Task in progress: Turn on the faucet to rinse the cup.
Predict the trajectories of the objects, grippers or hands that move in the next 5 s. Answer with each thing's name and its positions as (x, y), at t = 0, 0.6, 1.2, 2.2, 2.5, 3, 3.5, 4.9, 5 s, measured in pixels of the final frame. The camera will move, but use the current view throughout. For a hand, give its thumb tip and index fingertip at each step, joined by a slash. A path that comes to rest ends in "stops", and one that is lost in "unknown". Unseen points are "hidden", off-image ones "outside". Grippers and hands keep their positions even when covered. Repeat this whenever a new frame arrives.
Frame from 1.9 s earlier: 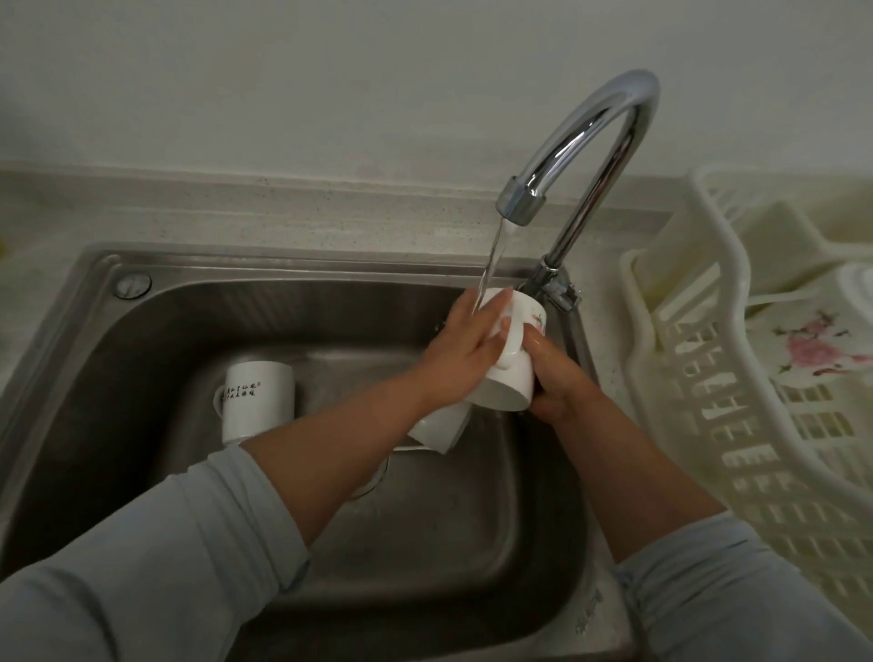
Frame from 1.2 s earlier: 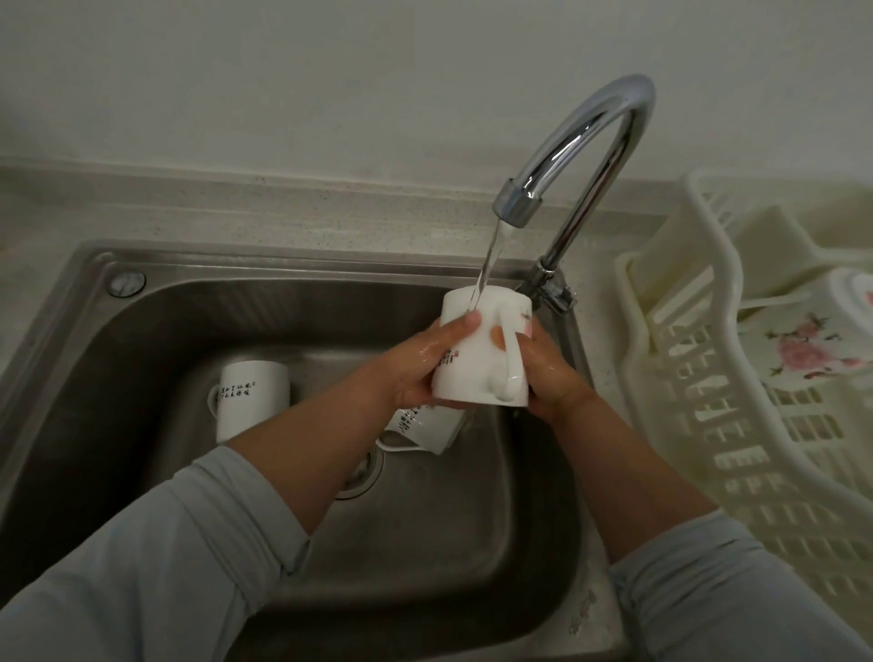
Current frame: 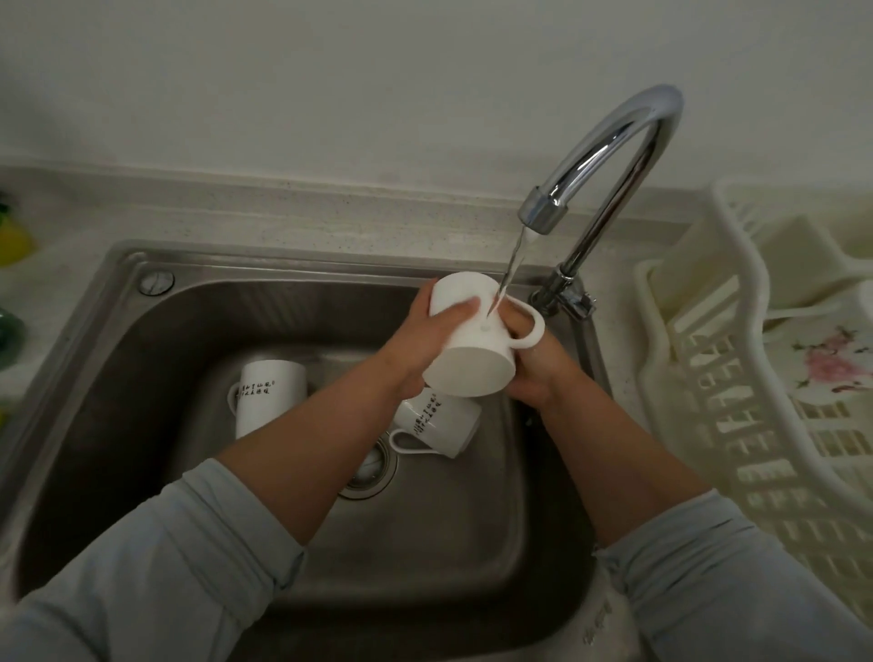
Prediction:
white mug with lettering: (469, 334) (473, 339) (461, 350) (486, 368) (486, 364) (453, 337) (470, 324) (463, 388) (460, 390)
left hand: (477, 300)/(457, 283) (478, 306)/(465, 317) (480, 391)/(429, 282) (477, 294)/(507, 328) (479, 300)/(475, 264) (455, 321)/(453, 311) (478, 288)/(498, 301) (471, 370)/(423, 349) (467, 373)/(416, 350)
right hand: (494, 298)/(465, 301) (502, 315)/(489, 301) (433, 335)/(462, 307) (533, 313)/(522, 353) (515, 316)/(506, 307) (466, 299)/(469, 295) (488, 258)/(478, 246) (612, 275)/(625, 285) (595, 287)/(600, 296)

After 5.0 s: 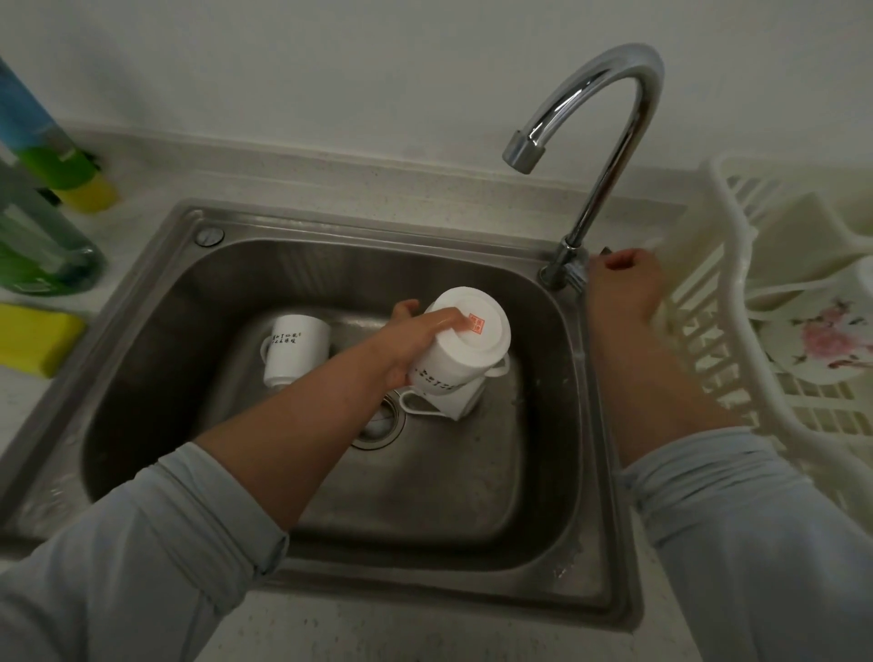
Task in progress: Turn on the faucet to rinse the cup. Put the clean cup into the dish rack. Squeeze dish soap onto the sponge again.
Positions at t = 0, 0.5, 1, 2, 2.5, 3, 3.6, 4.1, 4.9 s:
white mug with lettering: (460, 341) (430, 355) (409, 376) outside (797, 327) (785, 355) hidden hidden hidden
yellow sponge: (38, 340) (38, 340) (38, 340) (38, 340) (38, 340) (38, 340) (38, 340) (90, 329) outside
left hand: (465, 322)/(424, 306) (433, 338)/(399, 313) (421, 353)/(389, 313) outside/(841, 257) (797, 282)/(789, 272) (643, 283)/(641, 292) (8, 323)/(28, 325) (38, 344)/outside outside
right hand: (594, 255)/(597, 262) (434, 317)/(435, 338) (427, 348)/(440, 357) outside (812, 301)/(782, 328) (698, 241)/(693, 264) (93, 289)/(104, 304) (72, 316)/(49, 323) outside

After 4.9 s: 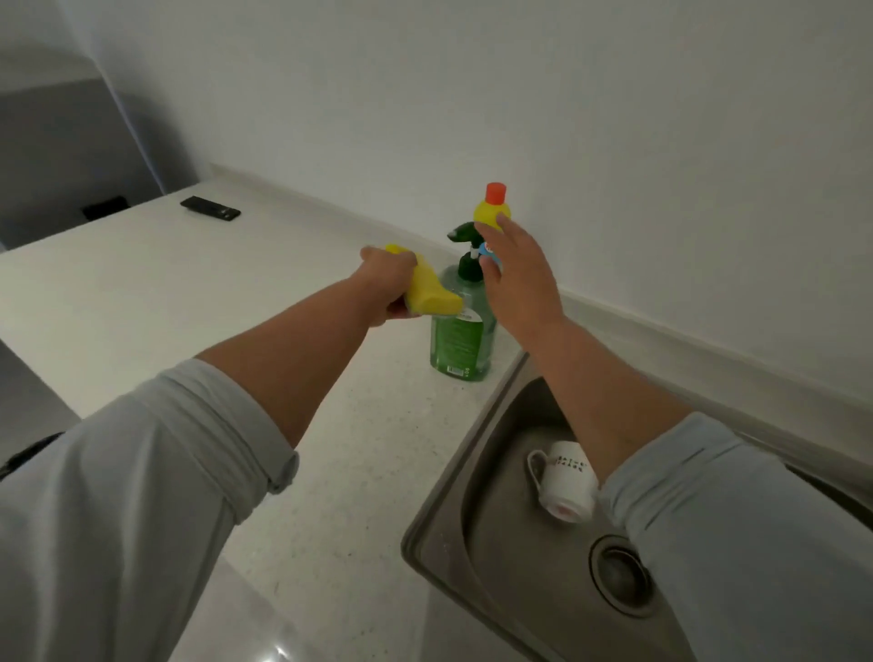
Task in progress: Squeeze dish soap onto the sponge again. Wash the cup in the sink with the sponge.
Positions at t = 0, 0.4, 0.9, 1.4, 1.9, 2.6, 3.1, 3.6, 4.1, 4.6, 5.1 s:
white floral mug with lettering: (569, 480) (569, 480) (569, 480) (569, 480) (569, 480) (577, 483) (564, 485) (598, 511) (610, 527) (630, 528) (679, 519)
yellow sponge: (427, 285) (444, 258) (445, 247) (443, 218) (586, 343) (631, 498) (633, 532) (656, 548) (663, 562) (691, 557) (685, 515)
left hand: (410, 257)/(388, 258) (420, 229)/(415, 211) (422, 220)/(426, 196) (416, 185)/(412, 161) (603, 304)/(589, 304) (590, 476)/(573, 465) (596, 499)/(551, 457) (604, 542)/(591, 469) (630, 543)/(615, 479) (663, 497)/(648, 518) (703, 472)/(688, 489)
right hand: (486, 254)/(481, 223) (462, 233)/(459, 217) (457, 224)/(476, 224) (467, 256)/(466, 212) (611, 322)/(600, 326) (664, 485)/(669, 485) (655, 503)/(663, 511) (681, 518)/(692, 526) (695, 534)/(705, 543) (723, 533)/(735, 538) (724, 543)/(735, 530)

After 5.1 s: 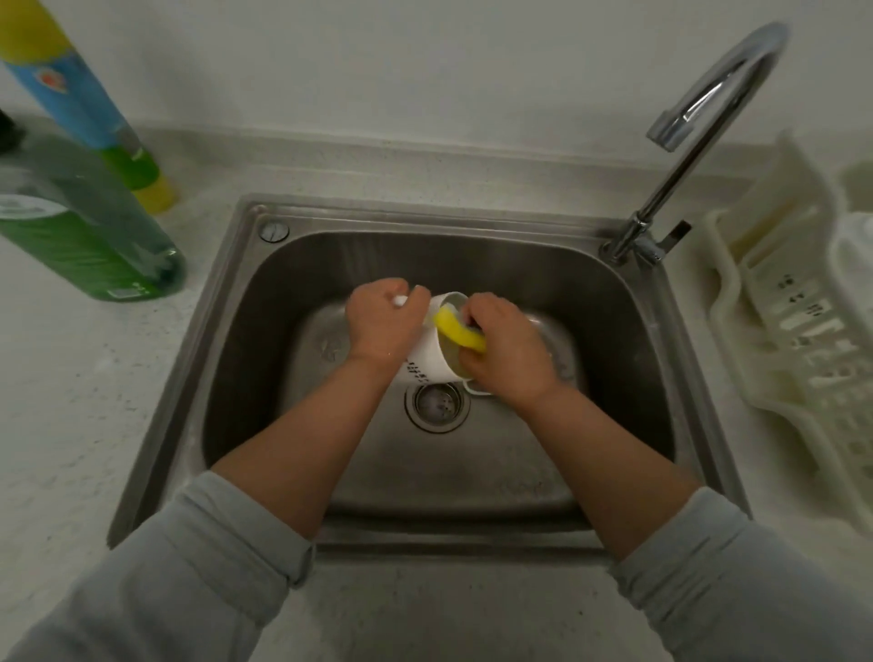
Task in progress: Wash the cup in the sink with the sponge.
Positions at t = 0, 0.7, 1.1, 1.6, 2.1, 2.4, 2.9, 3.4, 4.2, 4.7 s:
white floral mug with lettering: (428, 343) (432, 312) (444, 312) (448, 306) (464, 295) (464, 321) (440, 299) (452, 324) (472, 236) (478, 250)
yellow sponge: (460, 329) (449, 381) (453, 372) (458, 359) (464, 344) (460, 345) (453, 347) (463, 321) (476, 283) hidden
left hand: (422, 289)/(403, 315) (436, 200)/(412, 262) (443, 196)/(423, 269) (477, 181)/(435, 261) (449, 146)/(408, 247) (468, 195)/(432, 284) (392, 135)/(362, 247) (429, 173)/(391, 283) (406, 266)/(431, 249) (407, 341)/(443, 295)
right hand: (459, 348)/(461, 332) (440, 399)/(399, 338) (398, 370)/(387, 343) (457, 366)/(431, 302) (406, 346)/(421, 326) (407, 366)/(421, 339) (389, 367)/(403, 318) (402, 374)/(396, 383) (492, 357)/(467, 310) (484, 312)/(469, 304)

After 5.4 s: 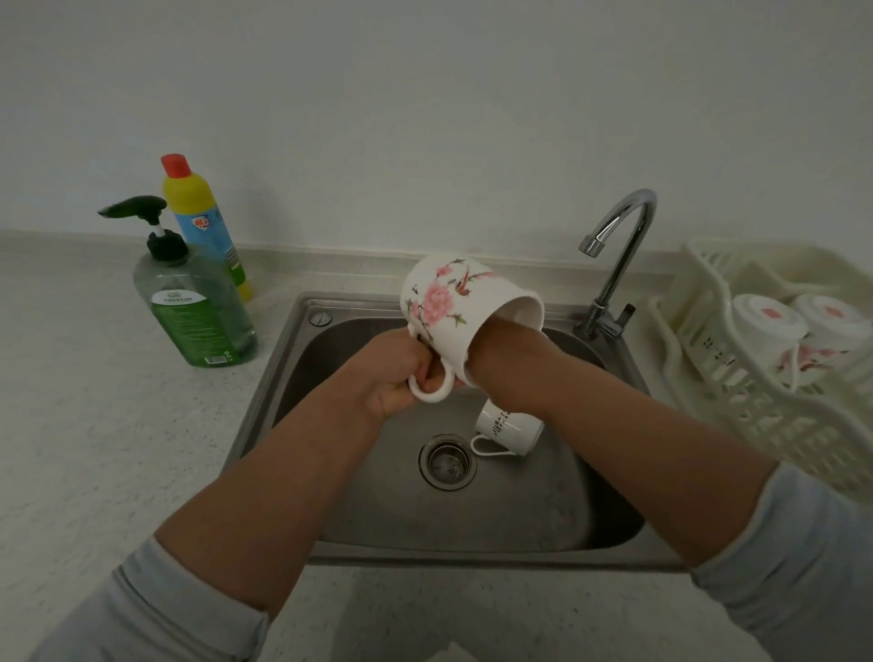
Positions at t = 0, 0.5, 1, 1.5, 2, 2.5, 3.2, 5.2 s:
white floral mug with lettering: (468, 311) (447, 290) (464, 287) (477, 292) (461, 264) (466, 275) (448, 299) (468, 334)
yellow sponge: hidden (476, 349) (497, 326) (495, 325) (493, 324) (520, 285) (489, 353) (523, 342)
left hand: (424, 381)/(455, 345) (432, 341)/(452, 324) (446, 338)/(461, 322) (444, 345)/(458, 331) (456, 319)/(465, 309) (467, 332)/(483, 320) (421, 269)/(457, 279) (462, 308)/(466, 308)
right hand: (480, 373)/(457, 349) (444, 365)/(437, 325) (429, 337)/(433, 304) (429, 335)/(423, 322) (439, 303)/(456, 295) (432, 310)/(424, 278) (456, 354)/(451, 337) (458, 348)/(445, 331)

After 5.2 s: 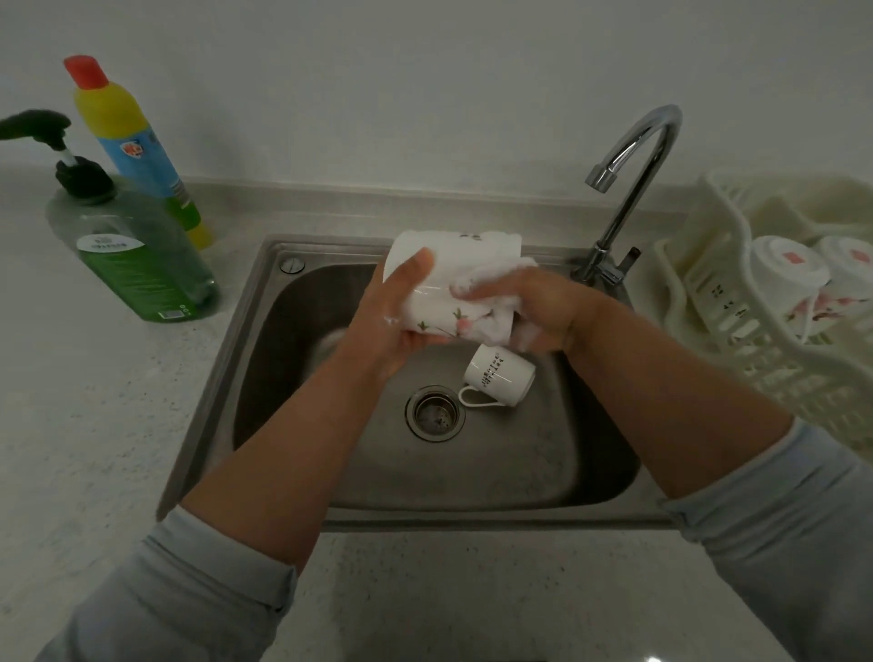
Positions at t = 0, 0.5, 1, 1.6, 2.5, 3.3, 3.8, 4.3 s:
white floral mug with lettering: (452, 284) (445, 269) (463, 281) (464, 281) (456, 271) (468, 321) (466, 321) (461, 318)
yellow sponge: (516, 293) (510, 253) (514, 272) (519, 291) (531, 247) (539, 238) (497, 248) (494, 311)
left hand: (443, 253)/(450, 252) (435, 239)/(440, 238) (455, 252)/(452, 243) (449, 250)/(474, 269) (442, 250)/(429, 223) (433, 240)/(437, 271) (415, 249)/(435, 257) (427, 259)/(436, 271)
right hand: (438, 302)/(425, 281) (448, 287)/(446, 253) (444, 305)/(429, 283) (466, 342)/(470, 284) (451, 261)/(449, 241) (493, 257)/(499, 251) (478, 273)/(480, 227) (476, 296)/(505, 293)

